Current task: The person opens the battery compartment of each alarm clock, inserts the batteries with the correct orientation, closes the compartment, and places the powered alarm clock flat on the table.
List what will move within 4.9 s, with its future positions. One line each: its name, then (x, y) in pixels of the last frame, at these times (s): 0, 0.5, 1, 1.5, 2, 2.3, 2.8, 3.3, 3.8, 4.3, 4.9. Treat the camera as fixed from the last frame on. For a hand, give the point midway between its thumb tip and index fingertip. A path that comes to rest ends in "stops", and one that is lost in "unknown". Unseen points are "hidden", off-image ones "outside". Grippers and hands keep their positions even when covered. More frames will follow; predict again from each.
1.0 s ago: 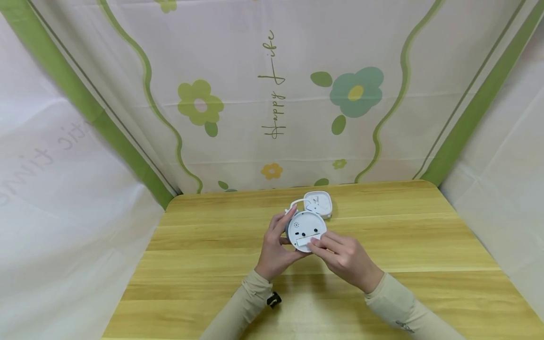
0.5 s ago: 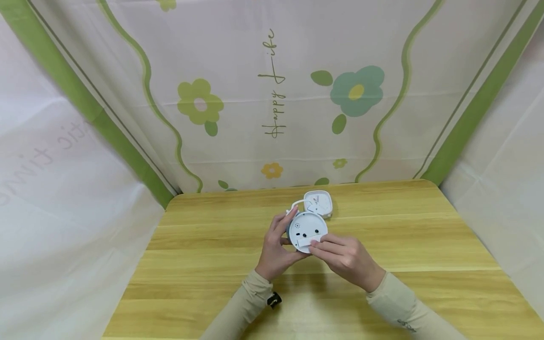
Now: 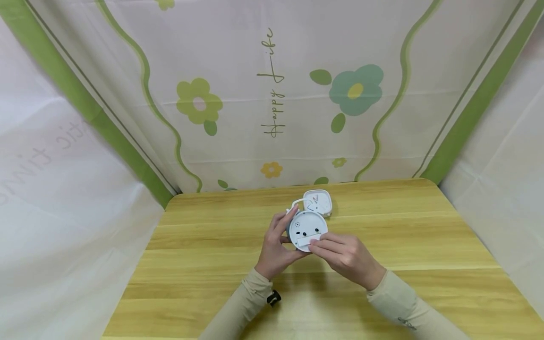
right hand: (314, 250) (313, 249) (313, 248) (309, 247) (311, 250) (311, 249) (311, 247) (306, 238) (304, 229) (309, 227) (309, 233)

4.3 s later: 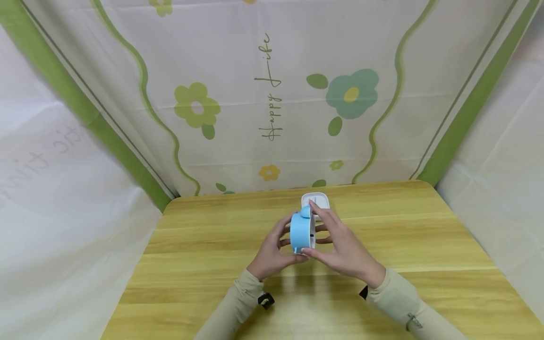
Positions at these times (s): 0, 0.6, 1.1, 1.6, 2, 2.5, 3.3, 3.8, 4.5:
blue twin-bell alarm clock: (302, 232) (301, 233) (303, 233) (305, 231) (304, 231) (295, 215) (283, 195) (282, 198) (284, 203)
left hand: (303, 235) (298, 236) (302, 236) (299, 234) (299, 234) (290, 219) (279, 199) (278, 201) (281, 207)
right hand: (306, 229) (306, 235) (305, 238) (312, 234) (312, 232) (305, 215) (290, 198) (290, 200) (291, 207)

